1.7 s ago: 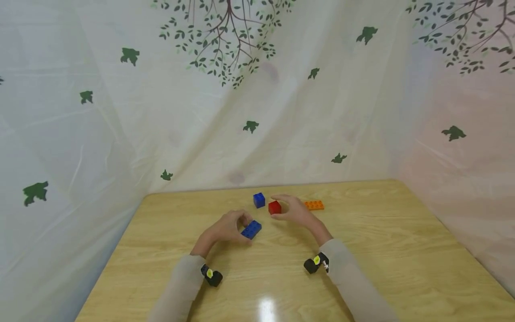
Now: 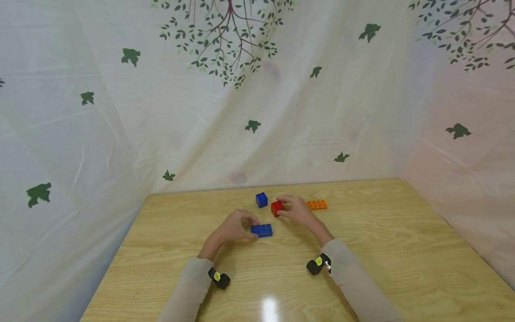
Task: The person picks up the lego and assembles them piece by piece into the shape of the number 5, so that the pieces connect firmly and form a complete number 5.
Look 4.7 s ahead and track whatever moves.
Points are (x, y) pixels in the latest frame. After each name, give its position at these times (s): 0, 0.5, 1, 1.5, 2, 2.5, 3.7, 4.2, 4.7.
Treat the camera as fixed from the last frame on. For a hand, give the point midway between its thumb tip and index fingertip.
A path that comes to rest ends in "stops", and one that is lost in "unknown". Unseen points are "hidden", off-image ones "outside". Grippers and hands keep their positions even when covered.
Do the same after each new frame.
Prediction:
red square lego brick: (278, 208) (278, 209) (278, 209) (278, 208) (276, 205) (270, 201) (267, 216) (267, 219) (266, 222)
right hand: (278, 205) (279, 206) (279, 206) (280, 204) (278, 202) (273, 199) (268, 214) (267, 216) (266, 218)

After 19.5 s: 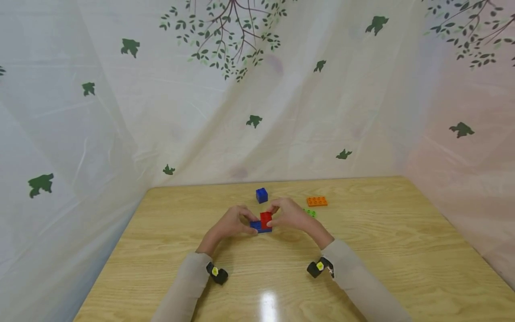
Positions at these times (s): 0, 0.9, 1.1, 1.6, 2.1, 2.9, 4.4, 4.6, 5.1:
lime green lego plate: (311, 213) (311, 213) (311, 213) (311, 213) (303, 215) (302, 215) (275, 201) (273, 201) (266, 205)
right hand: (268, 220) (293, 197) (297, 197) (302, 207) (305, 212) (303, 214) (275, 201) (273, 201) (267, 206)

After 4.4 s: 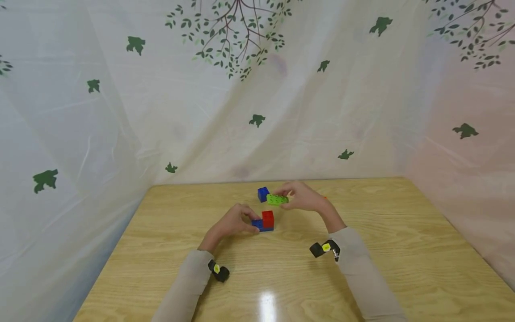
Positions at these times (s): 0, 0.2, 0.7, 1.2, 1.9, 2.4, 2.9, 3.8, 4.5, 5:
lime green lego plate: (278, 199) (276, 200) (269, 204) (265, 207) (264, 211) stops
right hand: (277, 200) (275, 201) (269, 205) (265, 208) (264, 213) stops

